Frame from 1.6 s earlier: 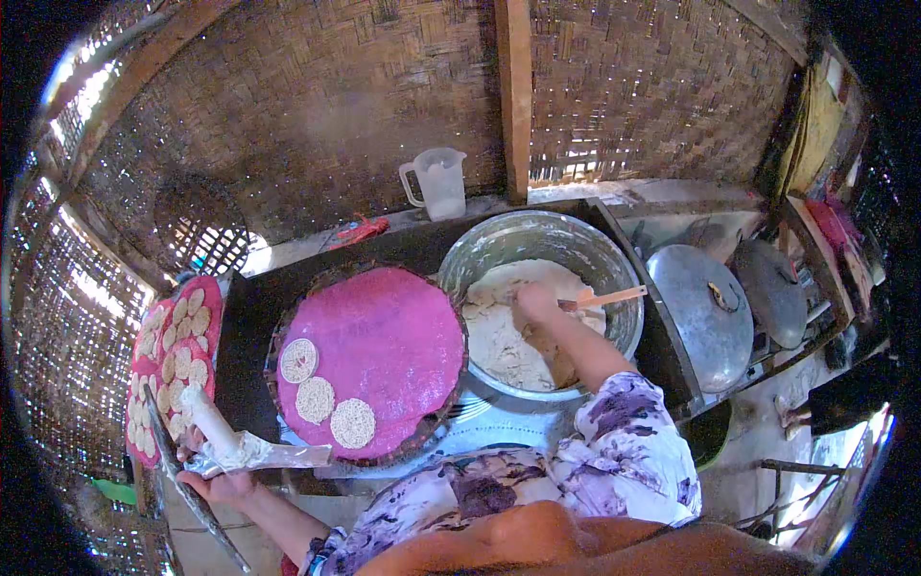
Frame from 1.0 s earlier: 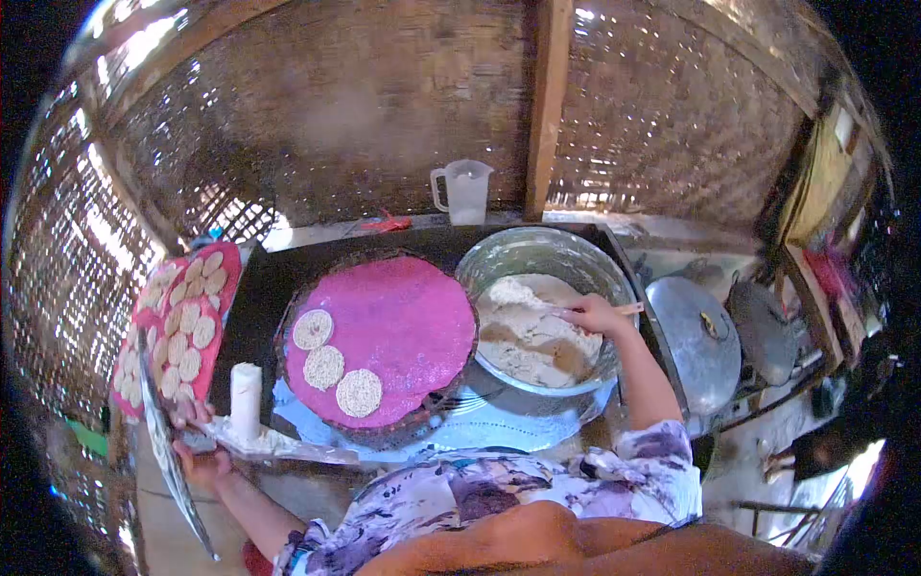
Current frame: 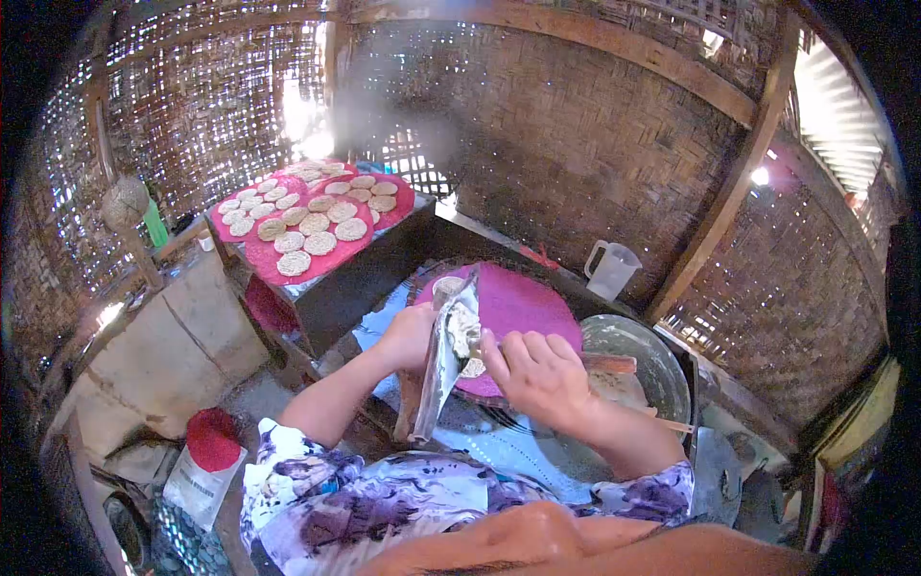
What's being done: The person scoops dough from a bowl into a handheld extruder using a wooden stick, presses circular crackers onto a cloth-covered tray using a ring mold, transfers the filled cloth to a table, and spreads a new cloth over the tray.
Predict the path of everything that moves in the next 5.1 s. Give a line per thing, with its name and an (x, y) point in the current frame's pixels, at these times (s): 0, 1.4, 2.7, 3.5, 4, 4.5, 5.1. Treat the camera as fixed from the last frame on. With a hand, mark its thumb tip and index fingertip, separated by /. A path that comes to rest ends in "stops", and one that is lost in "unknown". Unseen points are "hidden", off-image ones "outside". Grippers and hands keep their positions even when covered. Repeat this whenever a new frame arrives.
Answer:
metal extruder body with handles: (448, 354) (446, 346) (503, 304) (519, 325) (483, 281) (477, 340) (458, 314)
wooden extruder plunger with white piston: (409, 403) (408, 397) (507, 374) (528, 377) (536, 358) (581, 371) (484, 300)
flat wooden dough stick: (593, 363) (486, 329) (566, 351) (594, 354) hidden hidden hidden
left hand: (453, 344)/(450, 326) (445, 337)/(444, 317) (503, 272)/(529, 275) (523, 291)/(546, 300) (516, 313)/(529, 271) (493, 372)/(517, 305) (466, 355)/(479, 319)
right hand: (509, 365)/(495, 337) (509, 341)/(510, 320) (583, 358)/(588, 349) (603, 370)/(611, 361) (620, 395)/(639, 372) (619, 384)/(567, 354) (466, 370)/(480, 315)

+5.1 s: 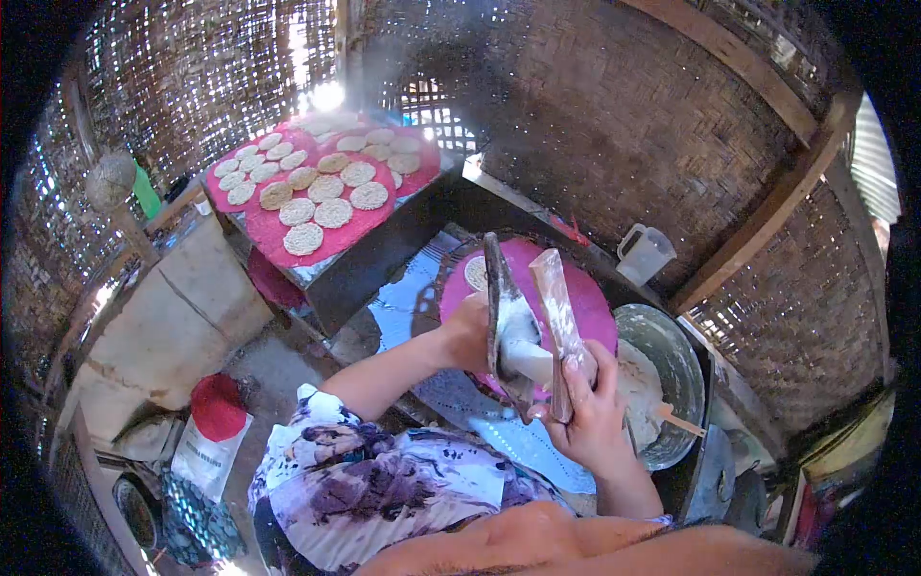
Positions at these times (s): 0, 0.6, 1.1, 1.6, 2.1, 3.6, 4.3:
metal extruder body with handles: (507, 320) (476, 293) (490, 286) (502, 252) (497, 247) (397, 286) (385, 283)
wooden extruder plunger with white piston: (558, 334) (517, 291) (548, 271) (528, 234) (518, 231) (367, 266) (351, 274)
white ring mold: (478, 272) (478, 272) (478, 272) (478, 272) (478, 272) (517, 271) (552, 364)
left hand: (513, 368)/(530, 327) (490, 335)/(499, 305) (464, 214)/(520, 155) (455, 159)/(480, 168) (447, 164)/(467, 176) (374, 251)/(395, 243) (379, 256)/(406, 248)
right hand: (529, 410)/(557, 358) (523, 390)/(515, 354) (589, 346)/(541, 346) (557, 267)/(540, 286) (541, 265)/(534, 287) (539, 270)/(545, 272) (578, 364)/(584, 366)

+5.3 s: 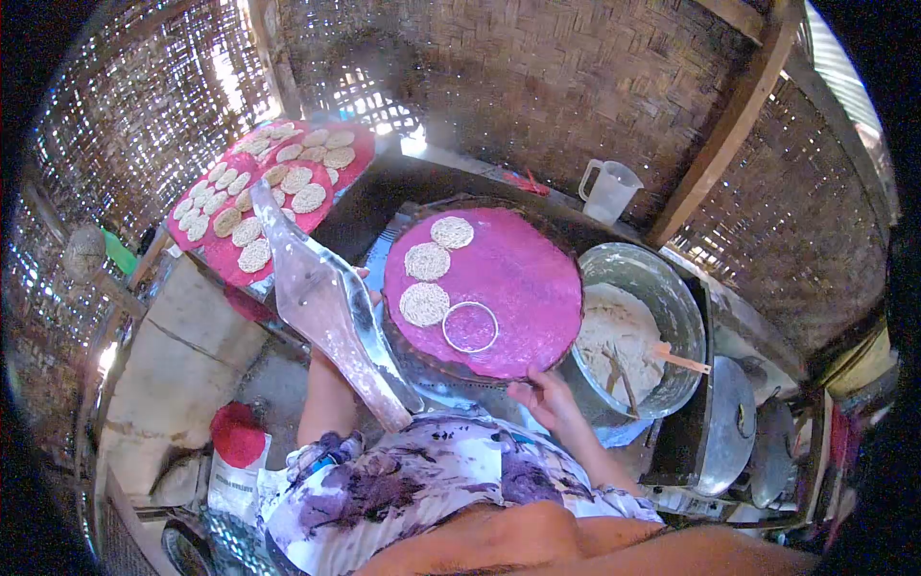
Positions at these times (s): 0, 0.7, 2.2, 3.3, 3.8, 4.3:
metal extruder body with handles: (363, 320) (481, 287) (456, 296) (451, 305) (434, 263) (363, 328)
wooden extruder plunger with white piston: (317, 300) (527, 288) (474, 271) (481, 297) (462, 256) (328, 317)
left hand: (313, 291)/(340, 271) (477, 315)/(481, 289) (372, 194)/(398, 214) (378, 217)/(406, 242) (469, 297)/(458, 256) (329, 301)/(334, 296)
right hand: (534, 367)/(524, 361) (551, 356)/(504, 346) (514, 299)/(512, 325) (518, 329)/(528, 354) (500, 299)/(494, 278) (487, 307)/(496, 310)

